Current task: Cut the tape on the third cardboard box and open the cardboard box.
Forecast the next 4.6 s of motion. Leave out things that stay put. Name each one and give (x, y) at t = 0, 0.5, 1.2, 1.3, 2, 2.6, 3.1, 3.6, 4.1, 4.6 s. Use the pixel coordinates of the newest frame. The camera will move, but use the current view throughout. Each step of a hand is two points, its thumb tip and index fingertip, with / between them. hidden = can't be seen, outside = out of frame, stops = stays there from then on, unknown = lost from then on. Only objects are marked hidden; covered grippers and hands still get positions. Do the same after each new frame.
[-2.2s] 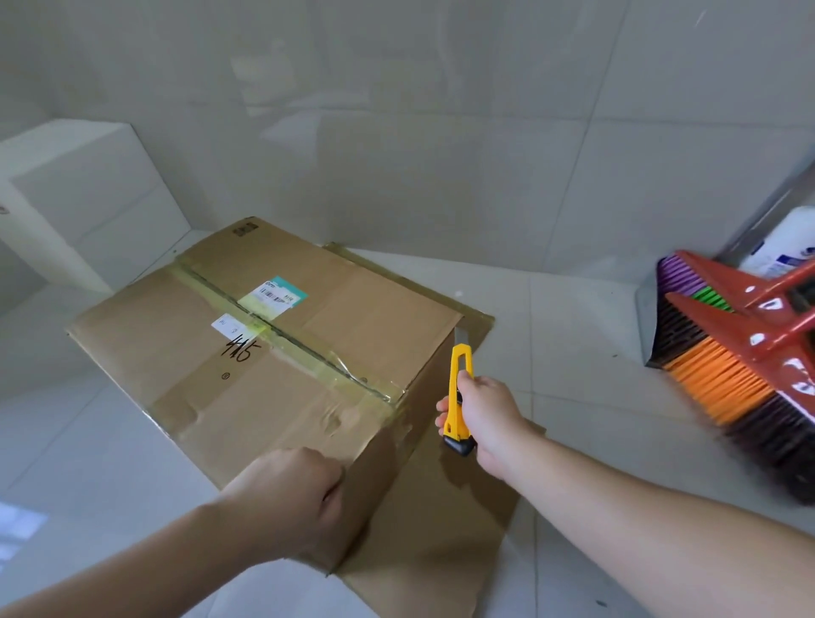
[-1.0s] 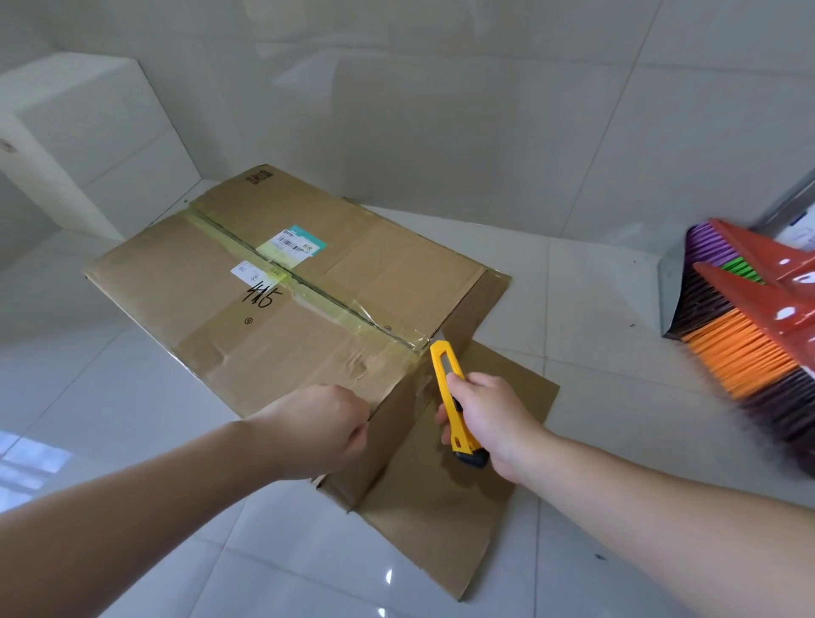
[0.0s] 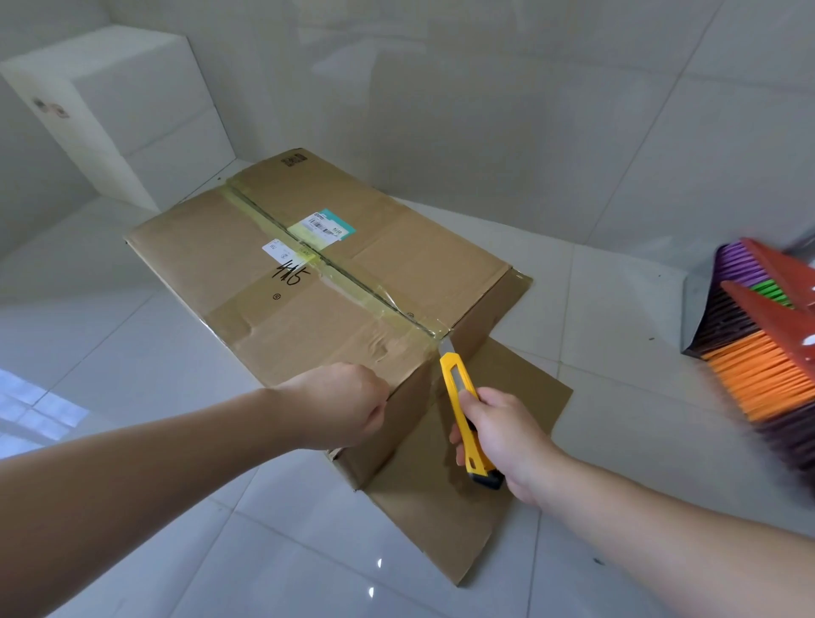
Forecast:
yellow utility knife: (466, 415) (459, 422) (434, 460) (437, 455) (486, 424) (502, 407) (495, 380) (508, 346) (499, 355) (427, 326)
left hand: (379, 399)/(357, 410) (383, 397)/(363, 409) (396, 395)/(374, 406) (397, 395)/(376, 407) (396, 396)/(375, 407) (396, 395)/(376, 409) (400, 395)/(379, 407) (401, 396)/(381, 409) (294, 295)/(282, 303) (172, 242)/(136, 236)
right hand: (464, 389)/(452, 414) (455, 395)/(443, 417) (432, 426)/(421, 455) (433, 422)/(419, 451) (469, 405)/(466, 427) (507, 430)/(497, 400) (488, 390)/(487, 357) (502, 350)/(508, 322) (484, 371)/(497, 392) (417, 367)/(426, 354)

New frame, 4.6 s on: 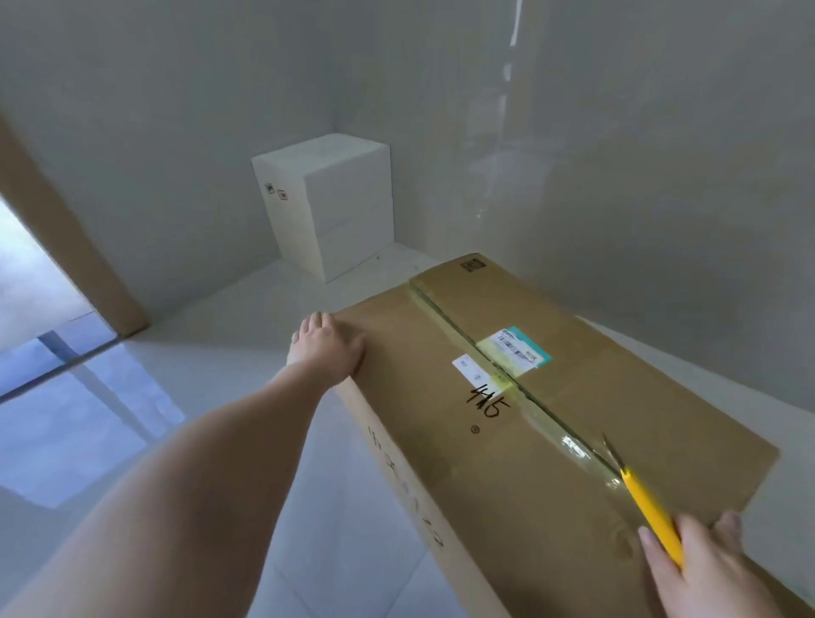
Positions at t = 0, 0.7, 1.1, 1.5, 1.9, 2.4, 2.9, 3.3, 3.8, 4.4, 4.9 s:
brown cardboard box: (522, 427) (542, 458) (571, 477) (556, 467) (526, 460) (522, 452) (518, 451) (520, 450) (524, 449) (532, 452) (543, 458)
yellow utility knife: (656, 516) (693, 516) (631, 451) (493, 367) (420, 328) (422, 334) (423, 341) (429, 343) (450, 348) (465, 356) (511, 380)
left hand: (360, 332)/(327, 318) (362, 360)/(316, 355) (367, 395)/(332, 393) (370, 378)/(356, 358) (357, 382)/(356, 363) (363, 386)/(360, 378) (360, 378)/(357, 377) (360, 376)/(357, 377) (362, 376)/(356, 381) stops
right hand: (633, 567)/(664, 564) (690, 529)/(722, 551) (627, 461)/(672, 481) (494, 379)/(509, 389) (425, 331)/(440, 341) (425, 338)/(443, 346) (426, 344)/(443, 350) (435, 346)/(451, 353) (451, 350)/(472, 357) (469, 358)/(490, 365) (513, 383)/(536, 389)

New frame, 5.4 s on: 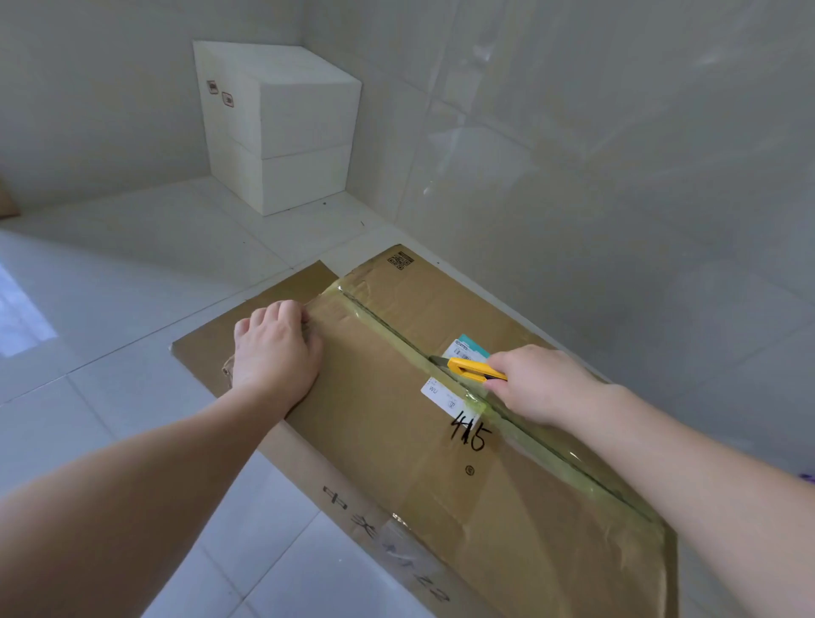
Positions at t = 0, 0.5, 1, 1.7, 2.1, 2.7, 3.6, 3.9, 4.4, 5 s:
brown cardboard box: (465, 427) (451, 427) (438, 429) (427, 428) (424, 427) (423, 429) (424, 425) (428, 427) (437, 423) (442, 424)
yellow utility knife: (483, 372) (537, 410) (574, 438) (624, 472) (670, 502) (746, 557) (783, 570) (769, 560) (761, 447) (720, 429)
left hand: (306, 324)/(301, 324) (433, 379)/(431, 371) (466, 404)/(480, 390) (505, 428)/(517, 421) (512, 440)/(524, 435) (534, 461)/(540, 442) (572, 473)/(566, 464) (589, 487)/(575, 466) (596, 460)/(598, 446) (666, 425)/(651, 417)
right hand: (485, 376)/(501, 384) (535, 412)/(553, 423) (570, 439)/(590, 450) (623, 476)/(646, 483) (672, 506)/(697, 517) (758, 562)/(763, 564) (784, 564)/outside (792, 593)/(779, 529) (773, 456)/(753, 450) (704, 423)/(703, 441)

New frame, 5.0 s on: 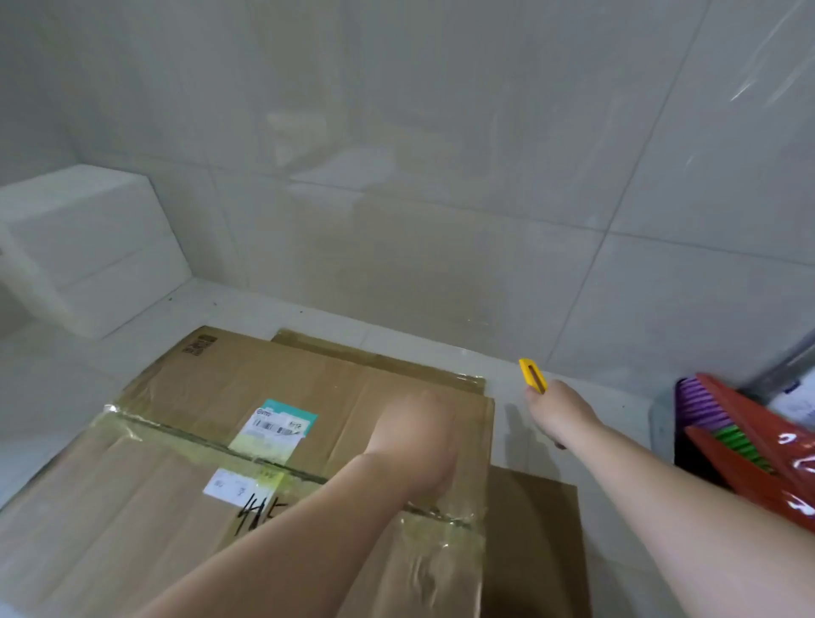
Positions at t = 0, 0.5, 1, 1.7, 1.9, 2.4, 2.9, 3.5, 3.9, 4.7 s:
brown cardboard box: (267, 491) (267, 491) (267, 491) (307, 506) (309, 502) (307, 504) (306, 494) (312, 479) (307, 490) (303, 521)
yellow utility knife: (540, 389) (555, 401) (570, 401) (545, 424) stops
left hand: (453, 420)/(453, 412) (518, 395)/(515, 388) (501, 391)/(503, 385) (264, 496)/(299, 461) (271, 485)/(299, 462) (284, 485)/(299, 465) (267, 486)/(286, 454) (179, 496)/(142, 516) (122, 560)/(68, 558) outside
right hand: (530, 386)/(540, 403) (546, 428)/(538, 427) (548, 410)/(554, 411) (343, 494)/(340, 453) (341, 484)/(342, 451) (336, 484)/(312, 454) (340, 449)/(313, 422) (385, 313)/(348, 270) (361, 335)/(351, 274) (357, 399)/(370, 354)

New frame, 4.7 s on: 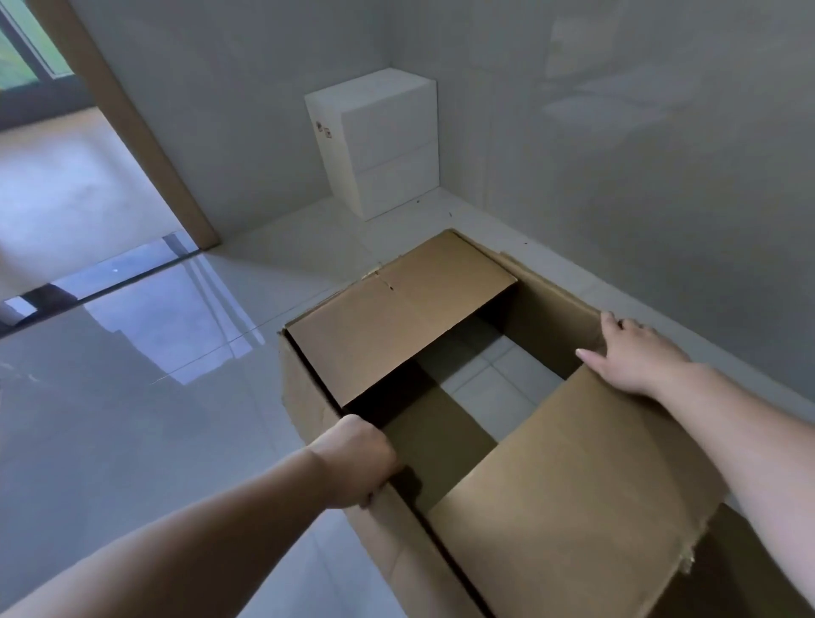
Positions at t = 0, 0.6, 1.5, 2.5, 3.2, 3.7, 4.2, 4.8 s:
brown cardboard box: (484, 427) (442, 414) (463, 420) (445, 380) (441, 351) (435, 378) (446, 380) (432, 367)
left hand: (373, 480)/(375, 464) (328, 399)/(344, 395) (351, 380)/(368, 329) (303, 290)/(291, 253) (363, 286)/(362, 240) (343, 320)/(327, 331) (348, 370)/(329, 396) (328, 286)/(313, 280)
right hand: (581, 345)/(610, 307) (518, 358)/(530, 373) (731, 389)/(701, 399) (653, 402)/(733, 385) (522, 346)/(542, 277) (499, 367)/(466, 306) (513, 367)/(499, 287) (538, 311)/(496, 220)

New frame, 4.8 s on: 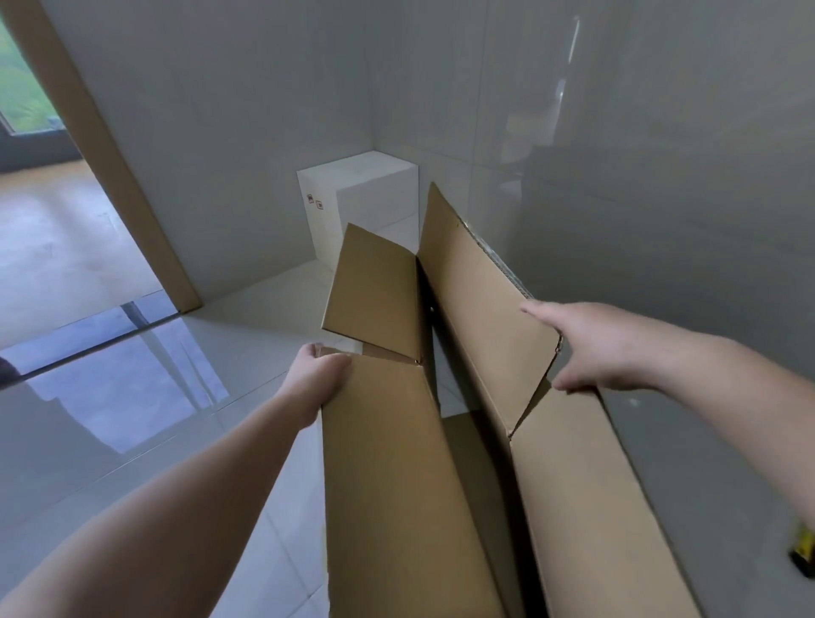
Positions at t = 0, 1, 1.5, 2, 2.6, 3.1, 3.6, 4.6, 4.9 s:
brown cardboard box: (465, 433) (423, 417) (450, 414) (579, 318) (564, 241) (435, 463) (414, 479) (415, 472) (419, 472)
left hand: (347, 355)/(327, 349) (408, 308)/(412, 306) (446, 307)/(441, 298) (500, 154)/(496, 153) (372, 233)/(354, 199) (273, 485)/(267, 447) (256, 530)/(249, 500) (407, 405)/(396, 378) (426, 379)/(412, 377)
right hand: (561, 379)/(515, 300) (371, 370)/(417, 375) (451, 363)/(454, 362) (576, 200)/(562, 203) (424, 282)/(417, 243) (312, 561)/(308, 514) (352, 550)/(367, 533) (428, 467)/(457, 433) (438, 411)/(459, 418)

